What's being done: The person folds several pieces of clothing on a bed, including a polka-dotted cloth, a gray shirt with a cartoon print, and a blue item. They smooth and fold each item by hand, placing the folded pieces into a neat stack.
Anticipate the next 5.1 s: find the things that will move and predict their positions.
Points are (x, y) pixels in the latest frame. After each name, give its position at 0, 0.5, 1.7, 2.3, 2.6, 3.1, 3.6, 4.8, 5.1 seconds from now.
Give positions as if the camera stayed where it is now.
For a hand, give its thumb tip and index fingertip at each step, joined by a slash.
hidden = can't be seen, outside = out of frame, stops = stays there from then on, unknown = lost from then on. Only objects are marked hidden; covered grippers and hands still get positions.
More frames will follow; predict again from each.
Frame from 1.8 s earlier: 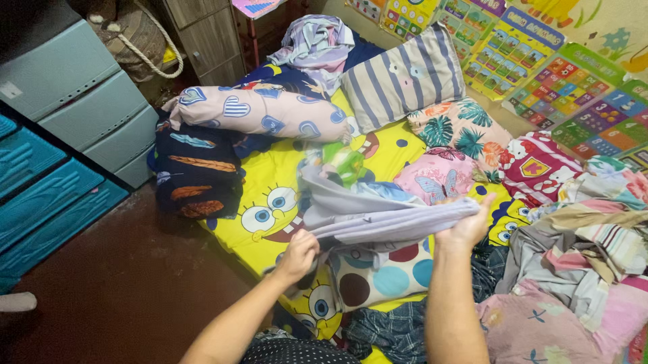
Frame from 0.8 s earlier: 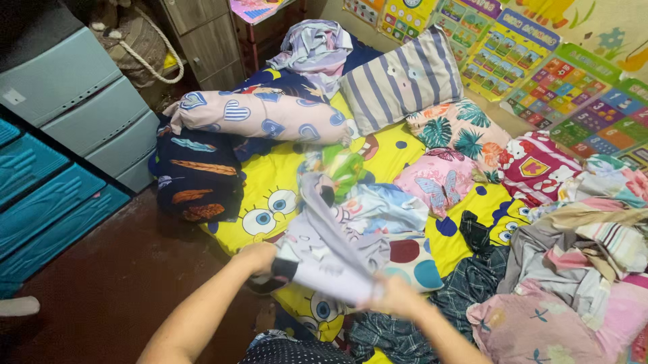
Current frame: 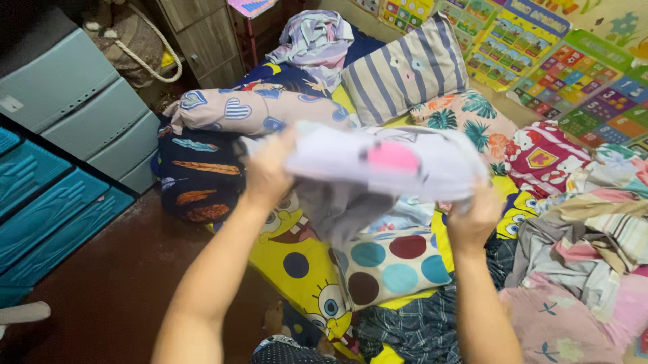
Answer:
lavender cartoon-print blanket: (370, 172) (319, 290) (349, 247) (312, 234) (327, 240) (335, 242) (340, 247) (339, 244) (324, 265)
left hand: (290, 159)/(291, 137) (255, 253)/(253, 250) (309, 245)/(310, 236) (326, 245)/(330, 226) (307, 259)/(307, 245) (327, 279)/(324, 260) (311, 258)/(314, 258) (260, 222)/(267, 210) (254, 272)/(261, 277)
right hand: (464, 200)/(474, 185) (380, 311)/(374, 294) (441, 251)/(438, 238) (346, 243)/(342, 230) (374, 240)/(369, 231) (385, 238)/(382, 231) (404, 237)/(402, 229) (419, 263)/(421, 252) (400, 330)/(393, 311)

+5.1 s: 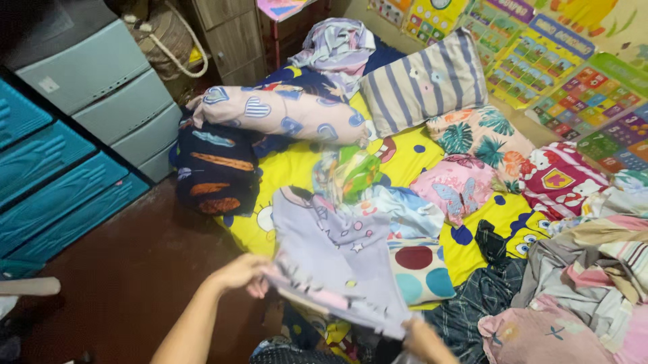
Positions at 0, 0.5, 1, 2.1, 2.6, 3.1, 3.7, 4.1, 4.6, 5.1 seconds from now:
lavender cartoon-print blanket: (334, 268) (410, 192) (347, 275) (360, 243) (355, 249) (350, 276) (371, 253) (450, 173) (384, 272) (405, 242)
left hand: (266, 268)/(272, 274) (320, 158)/(329, 143) (251, 306)/(255, 316) (245, 234)/(250, 230) (217, 224)/(224, 219) (275, 246)/(272, 244) (303, 203)/(307, 213) (292, 116)/(294, 112) (263, 229)/(267, 229) (319, 169)/(328, 180)
right hand: (406, 340)/(400, 320) (517, 216)/(521, 204) (382, 344)/(375, 336) (434, 310)/(439, 306) (543, 344)/(517, 351) (422, 362)/outside (436, 303)/(446, 306) (613, 270)/(643, 261) outside (524, 300)/(554, 296)

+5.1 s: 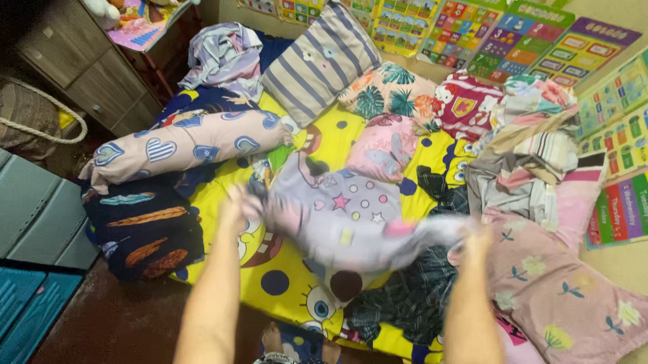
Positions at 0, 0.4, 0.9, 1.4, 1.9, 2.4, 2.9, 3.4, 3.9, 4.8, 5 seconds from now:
lavender cartoon-print blanket: (344, 217) (365, 221) (340, 294) (341, 273) (337, 265) (340, 263) (392, 271) (370, 276) (407, 263) (333, 253) (333, 259)
left hand: (234, 183)/(250, 190) (182, 200)/(189, 189) (190, 277)/(184, 263) (251, 260)/(255, 261) (307, 286)/(312, 279) (319, 305)/(311, 276) (320, 276)/(324, 261) (369, 273)/(373, 258) (317, 255)/(319, 246) (349, 240)/(343, 233) (350, 244)/(345, 235)
right hand: (462, 222)/(483, 208) (546, 261)/(562, 247) (503, 332)/(500, 314) (462, 267)/(463, 261) (325, 292)/(314, 272) (349, 272)/(344, 268) (476, 248)/(479, 243) (396, 265)/(399, 260) (497, 236)/(496, 230) (361, 227)/(361, 225) (356, 229)/(357, 226)

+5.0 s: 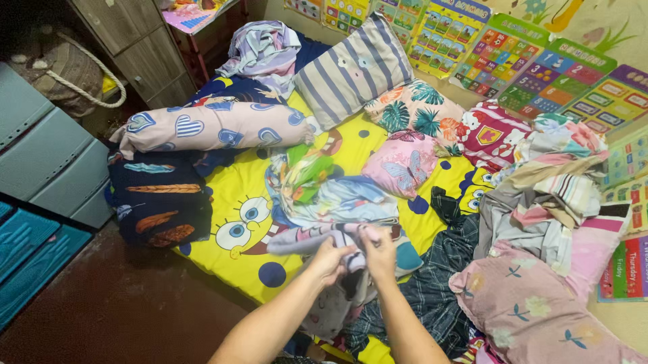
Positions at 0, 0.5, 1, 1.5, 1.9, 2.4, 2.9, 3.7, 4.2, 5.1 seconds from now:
lavender cartoon-print blanket: (334, 258) (323, 264) (339, 272) (386, 276) (365, 256) (341, 281) (421, 185) (349, 266) (361, 252) (365, 235)
left hand: (354, 246)/(349, 237) (340, 247)/(346, 242) (343, 271)/(337, 249) (293, 259)/(300, 251) (266, 207)/(283, 195) (260, 206)/(272, 203) (317, 136)/(325, 126) (268, 288)/(275, 285) (284, 261)/(287, 261) (313, 254)/(303, 251)
right hand: (362, 231)/(363, 229) (342, 278)/(347, 248) (390, 266)/(384, 247) (491, 258)/(500, 246) (472, 255)/(475, 243) (424, 291)/(420, 275) (517, 210)/(531, 207) (394, 345)/(399, 331) (410, 328)/(407, 322) (386, 281)/(398, 288)

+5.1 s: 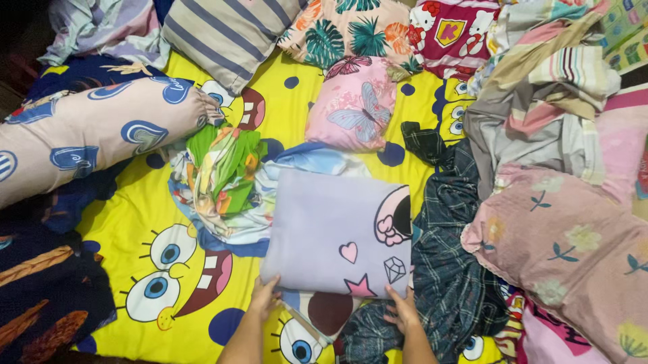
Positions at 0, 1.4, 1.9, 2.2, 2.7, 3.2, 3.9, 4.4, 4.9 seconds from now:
lavender cartoon-print blanket: (339, 233) (287, 204) (287, 204) (287, 204) (287, 204) (287, 204) (287, 204) (287, 191) (310, 208)
polka-dotted cloth: (324, 311) (324, 311) (336, 270) (351, 274) (334, 335) (370, 284) (341, 298) stops
left hand: (280, 276)/(268, 272) (303, 316)/(296, 321) (325, 313)/(325, 316) (335, 300)/(337, 296) (307, 345)/(309, 318) (298, 327)/(300, 307) (250, 272)/(232, 272) (261, 253)/(255, 253) (254, 256)/(250, 243)
right hand: (385, 282)/(402, 280) (369, 278)/(372, 282) (336, 297)/(340, 296) (355, 293)/(351, 288) (402, 277)/(401, 274) (437, 270)/(447, 261) (365, 240)/(376, 237) (351, 221)/(361, 217) (390, 210)/(403, 191)

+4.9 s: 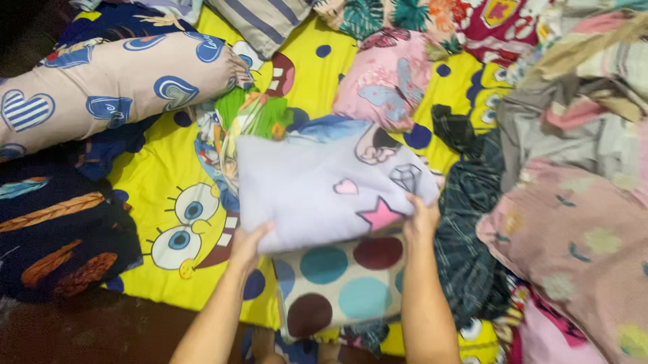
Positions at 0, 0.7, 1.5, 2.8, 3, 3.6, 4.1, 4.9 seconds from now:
lavender cartoon-print blanket: (332, 189) (358, 297) (352, 265) (168, 178) (161, 177) (136, 170) (127, 142) (143, 82)
green and blue patterned sheet: (253, 126) (253, 126) (253, 126) (251, 109) (235, 103) (222, 92) (279, 49) (287, 64)
left hand: (269, 229)/(266, 216) (301, 298)/(274, 291) (298, 265)/(302, 268) (147, 227)/(140, 219) (139, 239)/(139, 233) (131, 231)/(123, 225) (139, 193)/(139, 185) (125, 109)/(135, 103)
right hand: (408, 199)/(424, 181) (409, 295)/(442, 282) (404, 269)/(403, 269) (274, 139)/(265, 115) (252, 128)/(247, 98) (273, 100)/(274, 96) (372, 32)/(387, 11) (270, 166)/(264, 177)

